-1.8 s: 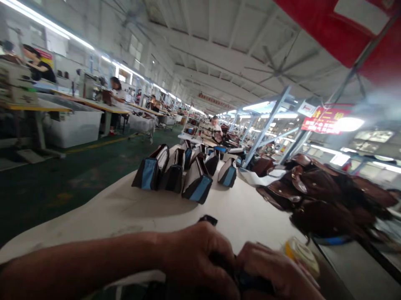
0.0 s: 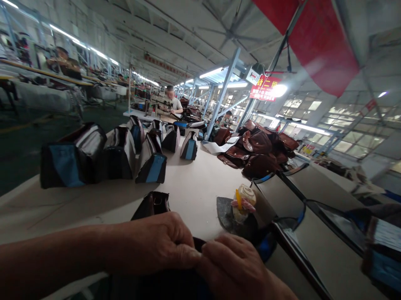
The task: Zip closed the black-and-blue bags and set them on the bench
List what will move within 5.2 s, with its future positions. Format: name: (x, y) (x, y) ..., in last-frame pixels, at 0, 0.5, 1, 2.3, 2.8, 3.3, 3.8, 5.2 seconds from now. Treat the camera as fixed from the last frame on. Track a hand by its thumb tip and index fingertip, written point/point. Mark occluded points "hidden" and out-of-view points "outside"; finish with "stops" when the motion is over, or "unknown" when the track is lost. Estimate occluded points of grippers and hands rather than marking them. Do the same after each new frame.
black bag with dark blue stripe: (175, 271) outside outside outside outside outside outside outside
left hand: (205, 261)/(172, 266) (190, 292)/outside (154, 266)/(143, 277) (122, 297)/(122, 289) (130, 294)/(114, 299) (114, 291)/outside outside (117, 221)/(115, 229)
right hand: (206, 260)/(203, 278) (198, 282)/outside (192, 284)/(178, 244) (135, 274)/(143, 278) (140, 257)/(148, 274) (146, 274)/(137, 288) (155, 277)/(140, 279) (167, 279)/(172, 260)

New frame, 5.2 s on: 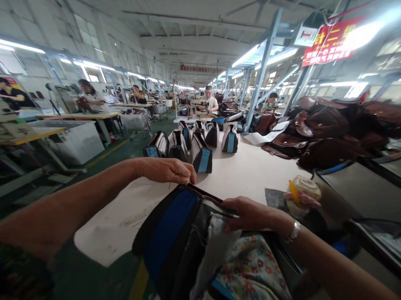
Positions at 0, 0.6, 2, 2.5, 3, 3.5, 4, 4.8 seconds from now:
black bag with dark blue stripe: (182, 242) (217, 243) (220, 252) (219, 253) (218, 257) (214, 265) (238, 273) (188, 285)
left hand: (192, 183)/(190, 190) (223, 213)/(219, 192) (239, 251)/(237, 245) (232, 243)/(229, 247) (229, 247)/(235, 254) (241, 262)/(232, 265) (233, 240)/(233, 250) (210, 269)/(203, 258)
right hand: (225, 231)/(227, 221) (209, 211)/(211, 214) (244, 247)/(250, 244) (242, 244)/(247, 246) (246, 249)/(245, 250) (260, 272)/(243, 265) (259, 248)/(258, 253) (210, 254)/(216, 249)

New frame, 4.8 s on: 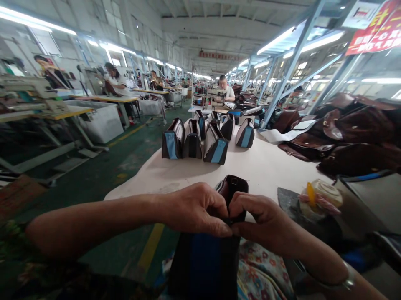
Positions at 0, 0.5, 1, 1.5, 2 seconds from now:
left hand: (233, 240)/(223, 231) (227, 235)/(225, 234) (226, 235)/(223, 234) (220, 226)/(216, 230) (217, 230)/(213, 234)
right hand: (229, 230)/(237, 226) (236, 232)/(241, 228) (238, 231)/(244, 231) (238, 223)/(232, 229) (230, 222)/(236, 229)

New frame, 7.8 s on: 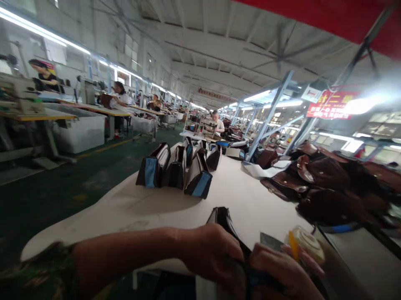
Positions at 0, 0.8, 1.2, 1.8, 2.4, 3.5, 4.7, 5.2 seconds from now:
black bag with light blue stripe: (232, 262) outside outside outside outside outside outside outside
left hand: outside/(239, 281) outside outside outside outside (201, 288)/(213, 265) (213, 278)/(200, 276) (204, 265)/(201, 271)
right hand: (251, 290)/(256, 292) outside outside outside outside (227, 284)/(226, 266) (213, 276)/(215, 276) (214, 256)/(215, 270)

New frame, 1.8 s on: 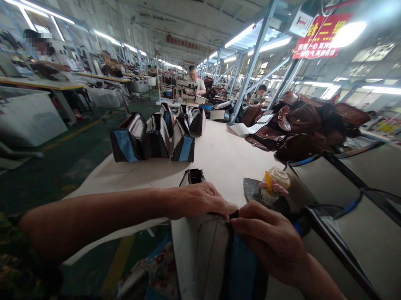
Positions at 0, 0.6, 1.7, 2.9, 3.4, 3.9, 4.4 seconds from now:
black bag with light blue stripe: (218, 248) (219, 256) (170, 252) (158, 256) (158, 253) (158, 254) (151, 263)
left hand: (236, 220)/(225, 232) (234, 240)/(219, 241) (169, 228)/(185, 209) (184, 219)/(175, 220) (177, 211)/(176, 216) (178, 214)/(174, 220) (188, 212)/(166, 225)
right hand: (241, 233)/(227, 231) (236, 232)/(241, 249) (196, 220)/(199, 207) (186, 217)/(189, 216) (187, 202)/(190, 212) (189, 203)/(188, 212) (192, 229)/(177, 227)

